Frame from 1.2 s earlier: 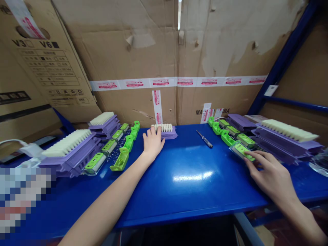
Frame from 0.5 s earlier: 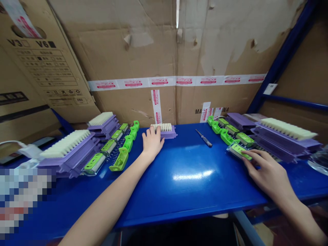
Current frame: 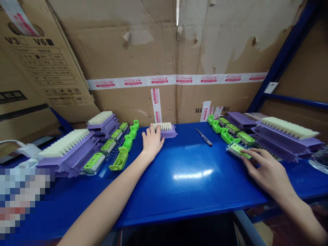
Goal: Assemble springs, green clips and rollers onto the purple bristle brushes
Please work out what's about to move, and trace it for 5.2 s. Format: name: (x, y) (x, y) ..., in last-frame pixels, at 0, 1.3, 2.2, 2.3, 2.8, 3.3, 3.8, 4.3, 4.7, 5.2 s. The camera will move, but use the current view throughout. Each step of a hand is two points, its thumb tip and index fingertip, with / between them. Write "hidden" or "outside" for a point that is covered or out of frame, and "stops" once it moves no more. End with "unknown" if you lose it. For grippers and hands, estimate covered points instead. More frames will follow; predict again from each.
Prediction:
green slotted roller cap: (240, 150) (188, 141) (189, 136) (189, 136) (188, 133) stops
clear housing with white roller: (235, 152) (184, 144) (186, 139) (186, 139) (186, 137) stops
right hand: (243, 155)/(240, 151) (188, 145)/(188, 143) (192, 140)/(192, 140) (192, 139)/(191, 139) (191, 135)/(187, 133) stops

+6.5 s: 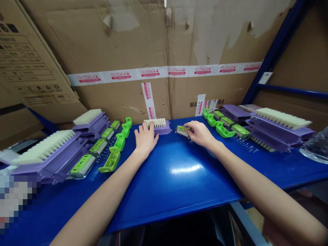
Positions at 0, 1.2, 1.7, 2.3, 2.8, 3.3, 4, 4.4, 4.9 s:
green slotted roller cap: (184, 128) (192, 122) (175, 133) (174, 141) (172, 141) (172, 141) (173, 140) (172, 140) (165, 137)
metal coil spring: (251, 148) (251, 148) (251, 148) (251, 148) hidden hidden (193, 132) (173, 122) (180, 120)
left hand: (157, 133)/(152, 123) (158, 133)/(152, 122) (157, 133)/(152, 123) (175, 145)/(173, 141) (174, 144)/(172, 142) (174, 145)/(172, 142) (173, 144)/(171, 142) (171, 142)/(172, 141) (167, 135)/(171, 136)
right hand: (187, 130)/(183, 128) (194, 123)/(191, 119) (181, 133)/(177, 134) (180, 138)/(178, 139) (234, 138)/(237, 131) (239, 137)/(237, 130) (174, 133)/(168, 128) (171, 128)/(176, 126) (172, 124)/(180, 124)

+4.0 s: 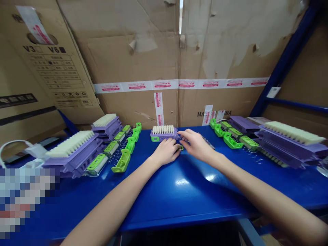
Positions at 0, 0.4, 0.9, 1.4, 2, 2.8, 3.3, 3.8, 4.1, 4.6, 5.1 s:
green slotted roller cap: (180, 147) (180, 147) (173, 143) (174, 145) (174, 144) (175, 144) (176, 142) (175, 141) (176, 141) (175, 140) (175, 143)
metal coil spring: (202, 139) (183, 128) (189, 127) (191, 129) (192, 130) (192, 135) (189, 137) (188, 138) (188, 139) (186, 140) (186, 141)
left hand: (180, 151)/(178, 148) (178, 149)/(179, 147) (175, 142)/(179, 142) (181, 147)/(180, 142) (181, 149)/(179, 140) (177, 146)/(180, 140) (175, 141)/(179, 138) (175, 142)/(177, 135) (174, 140)/(177, 135) (175, 143)/(176, 131) (175, 143)/(177, 134)
right hand: (182, 139)/(177, 134) (180, 135)/(184, 133) (181, 131)/(188, 132) (182, 134)/(188, 132) (182, 134)/(187, 134) (182, 135)/(185, 137) (178, 141)/(180, 136) (177, 142)/(178, 138) stops

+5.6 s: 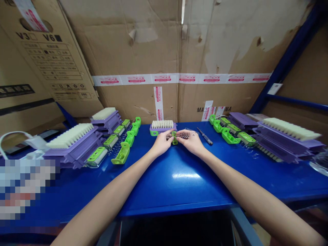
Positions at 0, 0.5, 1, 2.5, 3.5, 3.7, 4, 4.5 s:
metal coil spring: (184, 135) (184, 136) (184, 136) (183, 137) (184, 137) (184, 138) (183, 143) (183, 140)
left hand: (174, 137)/(176, 129) (173, 137)/(176, 129) (174, 139)/(176, 130) (174, 139)/(178, 134) (176, 142)/(180, 136) (177, 142)/(180, 137) stops
right hand: (177, 137)/(176, 135) (176, 138)/(175, 136) (176, 139)/(175, 137) (175, 140)/(174, 138) (175, 142)/(174, 138) (174, 142)/(174, 138) (174, 141)/(175, 138) (175, 145)/(175, 139)

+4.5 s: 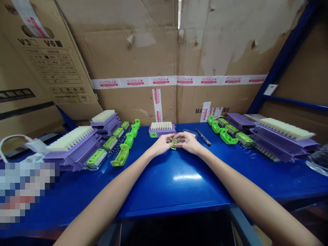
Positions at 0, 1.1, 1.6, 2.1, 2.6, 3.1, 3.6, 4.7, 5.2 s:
green slotted roller cap: (174, 144) (174, 141) (174, 142) (176, 142) (174, 140) (173, 140) (173, 141) (172, 137) (172, 136)
metal coil spring: (182, 141) (186, 131) (183, 140) (183, 143) (177, 129) (181, 139) (182, 139) (183, 135) (182, 124)
left hand: (177, 145)/(181, 137) (175, 141)/(176, 133) (176, 142)/(178, 134) (177, 144)/(178, 134) (178, 148)/(178, 135) (178, 146)/(178, 135) (176, 149)/(176, 134) (174, 143)/(175, 131) (177, 142)/(172, 136)
right hand: (174, 146)/(174, 141) (173, 140)/(173, 137) (174, 143)/(173, 137) (173, 143)/(173, 138) (176, 139)/(174, 139) (174, 145)/(170, 138) (176, 142)/(172, 138) (174, 137)/(175, 136) (172, 140)/(172, 135)

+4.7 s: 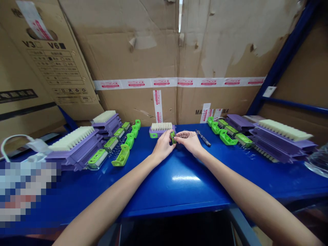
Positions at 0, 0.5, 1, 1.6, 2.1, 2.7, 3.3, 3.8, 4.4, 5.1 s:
purple bristle brush: (162, 129) (162, 129) (162, 129) (162, 129) (161, 135) (161, 137) (168, 132) (166, 132) (168, 134) (168, 134)
green slotted roller cap: (173, 137) (172, 137) (179, 132) (185, 132) (189, 130) (197, 124) (189, 126) (179, 127) (175, 130) (171, 131)
clear housing with white roller: (191, 134) (191, 134) (191, 134) (191, 134) (191, 134) (191, 134) (192, 134) (182, 132) (176, 134) hidden
metal coil spring: (183, 135) (182, 125) (173, 124) (177, 125) (181, 127) (183, 126) (180, 131) hidden hidden hidden
left hand: (174, 144)/(175, 131) (177, 143)/(173, 136) (173, 139)/(174, 140) (170, 140)/(168, 126) (172, 143)/(162, 129) (172, 145)/(160, 133) (171, 138)/(165, 122) (176, 139)/(164, 124) (175, 139)/(167, 122) (172, 138)/(166, 123)
right hand: (174, 138)/(176, 137) (172, 140)/(172, 135) (174, 136)/(175, 131) (180, 133)/(183, 128) (186, 130)/(190, 123) (195, 124)/(195, 120) (188, 130)/(188, 117) (182, 134)/(180, 120) (179, 135)/(174, 126) (176, 137)/(172, 127)

